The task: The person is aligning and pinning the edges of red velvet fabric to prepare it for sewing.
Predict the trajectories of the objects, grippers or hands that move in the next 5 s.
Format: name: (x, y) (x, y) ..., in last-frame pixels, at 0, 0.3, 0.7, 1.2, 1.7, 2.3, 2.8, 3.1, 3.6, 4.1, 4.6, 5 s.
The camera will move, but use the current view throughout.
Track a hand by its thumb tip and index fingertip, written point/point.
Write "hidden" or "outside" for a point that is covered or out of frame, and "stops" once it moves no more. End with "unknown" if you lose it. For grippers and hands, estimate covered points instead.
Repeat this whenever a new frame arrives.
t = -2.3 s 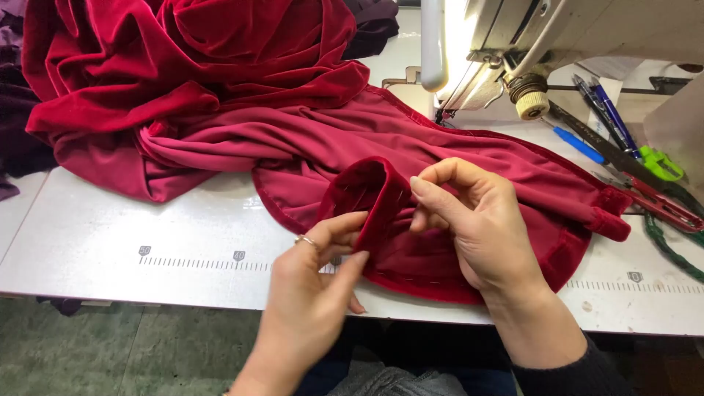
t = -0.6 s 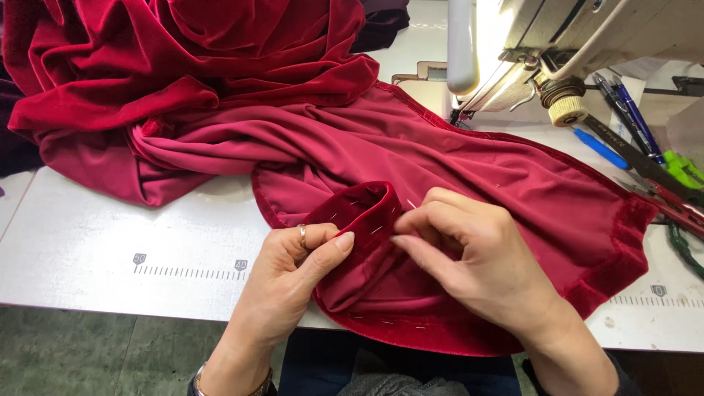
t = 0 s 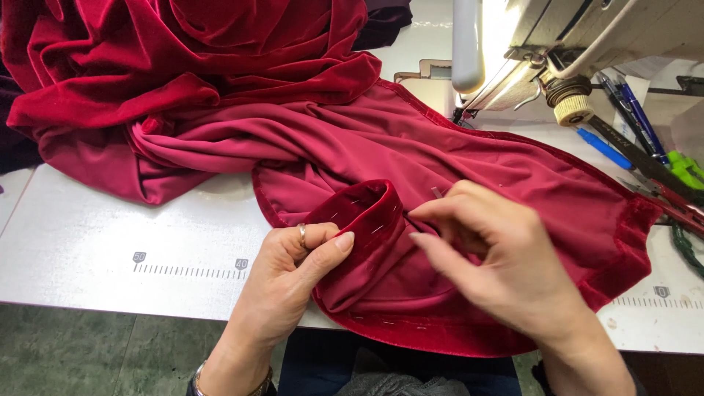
red velvet garment: (382, 157) (382, 157) (382, 157) (382, 157) (382, 159) (389, 169) (405, 171) (402, 173) (403, 188) (390, 180) (392, 172) (388, 174)
sewing needle with thread: (436, 192) (425, 195) (487, 174) (556, 195) (572, 191) (587, 172) (501, 291) (508, 280) (520, 262) (469, 279) (498, 254) (480, 263)
left hand: (352, 236)/(320, 279) (352, 235)/(311, 272) (352, 236)/(311, 274) (351, 237)/(312, 275) (351, 241)/(311, 281) (372, 268)/(358, 258) (429, 254)/(396, 181) (324, 194)/(356, 197) (359, 327)/(382, 292) (358, 328)/(381, 295) (321, 195)/(329, 155) (300, 180)/(317, 153)
right hand: (412, 241)/(408, 223) (408, 226)/(414, 236) (463, 200)/(471, 210) (510, 178)/(511, 181) (526, 173)/(529, 178) (552, 203)/(542, 179) (420, 353)/(473, 304) (527, 276)/(520, 234) (481, 316)/(498, 268) (476, 307)/(457, 281) (476, 300)/(476, 253) (473, 297)/(452, 280)

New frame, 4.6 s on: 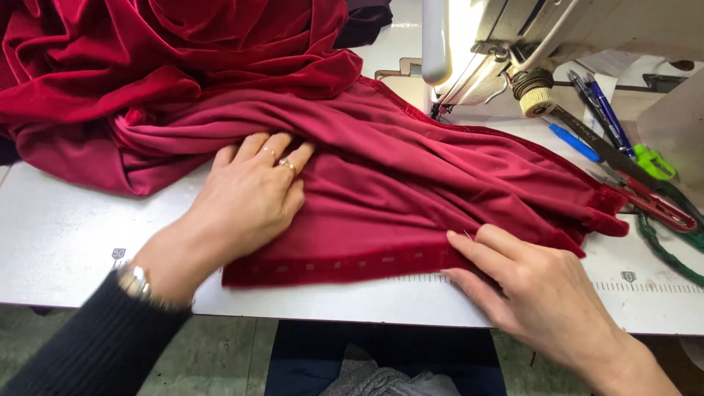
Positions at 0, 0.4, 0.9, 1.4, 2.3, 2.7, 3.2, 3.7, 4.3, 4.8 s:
red velvet garment: (368, 160) (362, 158) (348, 165) (346, 164) (360, 160) (357, 163) (354, 165) stops
sewing needle with thread: (468, 234) (447, 239) (392, 249) (380, 258) stops
left hand: (300, 183)/(308, 145) (279, 168)/(295, 142) (263, 310)/(291, 277) (260, 254)/(268, 241) (261, 256)/(292, 234) (267, 266)/(288, 249) (266, 264)/(280, 253) (235, 272)/(265, 250) (255, 267)/(266, 263) (253, 253)/(265, 266)
right hand: (448, 279)/(448, 235) (441, 271)/(422, 257) (391, 289)/(371, 262) (377, 300)/(359, 272) (372, 290)/(358, 268) (373, 293)/(358, 271) (372, 293)/(355, 273) (373, 294)/(354, 275) (371, 290)/(354, 275) (369, 289)/(352, 274)

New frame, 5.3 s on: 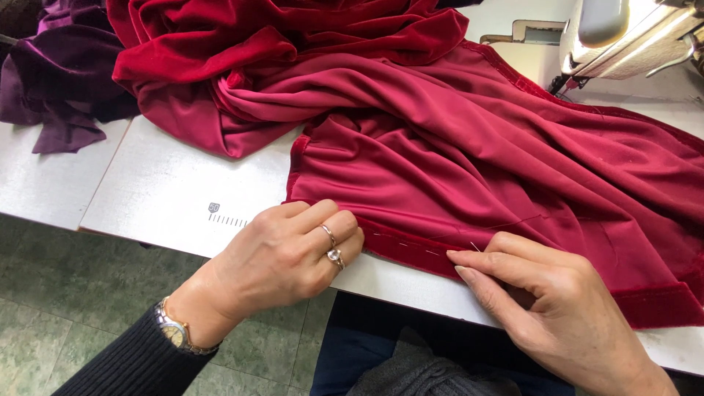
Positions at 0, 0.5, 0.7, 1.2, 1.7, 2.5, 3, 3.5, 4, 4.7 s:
red velvet garment: (454, 139) (453, 139) (452, 138) (452, 138) (453, 138) (452, 140) (451, 141) (450, 142) (448, 143) (437, 140)
left hand: (348, 223)/(348, 237) (360, 233)/(363, 238) (372, 245)/(357, 243) (366, 232)/(367, 235) (340, 225)/(347, 234) (358, 312)/(368, 222) (350, 285)/(358, 256) (358, 268)/(352, 234) (354, 260)/(352, 249) (327, 278)/(332, 276)

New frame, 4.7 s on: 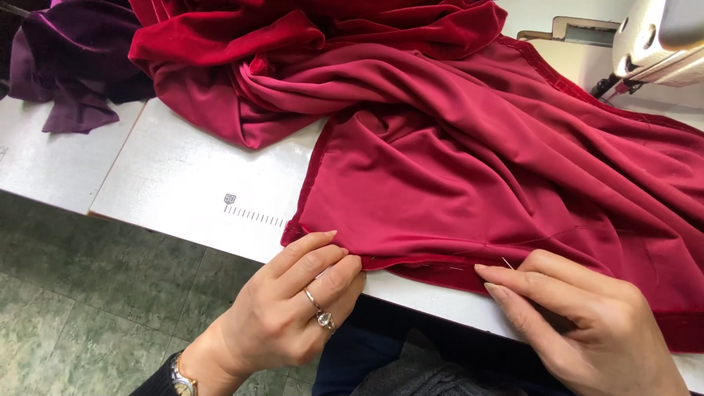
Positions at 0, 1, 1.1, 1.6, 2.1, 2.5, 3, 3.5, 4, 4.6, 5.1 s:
red velvet garment: (484, 141) (487, 151) (490, 149) (497, 136) (493, 129) (488, 127) (486, 127) (490, 129) (489, 129) (486, 130) (503, 131)
sewing needle with thread: (508, 263) (517, 255) (487, 244) (453, 199) hidden hidden hidden (450, 184) (444, 189) (443, 194) (462, 186)
left hand: (358, 284)/(361, 281) (404, 267)/(395, 235) (416, 261)/(396, 235) (376, 220)/(386, 197) (396, 207)/(386, 208) (400, 222)/(385, 212) (410, 230)/(379, 215) (329, 208)/(334, 182) (391, 214)/(397, 180) (337, 206)/(354, 209) (370, 172)/(393, 167)
right hand: (492, 297)/(475, 264) (480, 301)/(476, 257) (449, 303)/(457, 250) (436, 238)/(439, 241) (415, 231)/(414, 212) (421, 227)/(420, 220) (421, 228)/(421, 223) (437, 219)/(441, 221) (432, 225)/(431, 224) (428, 229)/(425, 227) (424, 260)/(424, 214)

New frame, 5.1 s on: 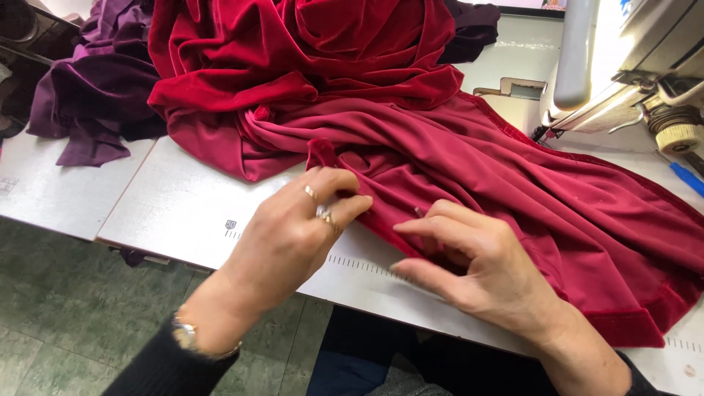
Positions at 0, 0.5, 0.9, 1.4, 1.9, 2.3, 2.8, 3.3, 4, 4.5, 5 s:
red velvet garment: (445, 172) (444, 169) (447, 170) (480, 145) (452, 128) (452, 133) (451, 130) (451, 132) (456, 135) (464, 138) (466, 138)
sewing needle with thread: (419, 212) (450, 252) (477, 221) (490, 192) (502, 168) (509, 152) (509, 153) (506, 149) (494, 131) (516, 145) (515, 150)
left hand: (349, 202)/(367, 198) (341, 220)/(353, 218) (327, 186)/(333, 166) (461, 102)/(484, 91) (448, 121)/(464, 94) (453, 128)/(465, 102) (446, 131)/(462, 100) (447, 137)/(462, 109) (459, 168)/(485, 112) (461, 171)/(489, 105) (463, 165)/(478, 90)
right hand: (393, 271)/(391, 234) (437, 288)/(422, 275) (463, 253)/(443, 246) (469, 151)/(504, 179) (470, 148)/(494, 166) (466, 157)/(498, 172) (469, 155)/(499, 173) (466, 151)/(481, 163) (465, 162)/(480, 159) (474, 167)/(479, 157) (476, 156)/(484, 165)

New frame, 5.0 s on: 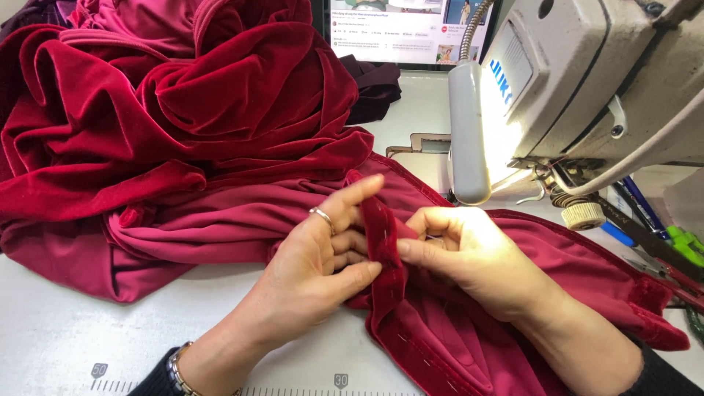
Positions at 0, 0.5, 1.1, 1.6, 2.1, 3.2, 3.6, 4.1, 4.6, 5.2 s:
left hand: (380, 269)/(383, 180) (385, 278)/(389, 243) (379, 245)/(379, 255) (375, 253)/(386, 257) (384, 266)/(372, 269) (384, 262)/(373, 262) (369, 246)/(385, 260) (390, 273)/(400, 239) (398, 284)/(404, 248) (385, 257)/(395, 264)
right hand: (394, 246)/(405, 255) (401, 234)/(412, 246) (396, 254)/(407, 253) (390, 253)/(402, 256) (389, 260)/(412, 262) (383, 254)/(416, 271) (376, 258)/(428, 269) (378, 262)/(370, 273) (383, 257)/(377, 280) (371, 272)/(408, 282)

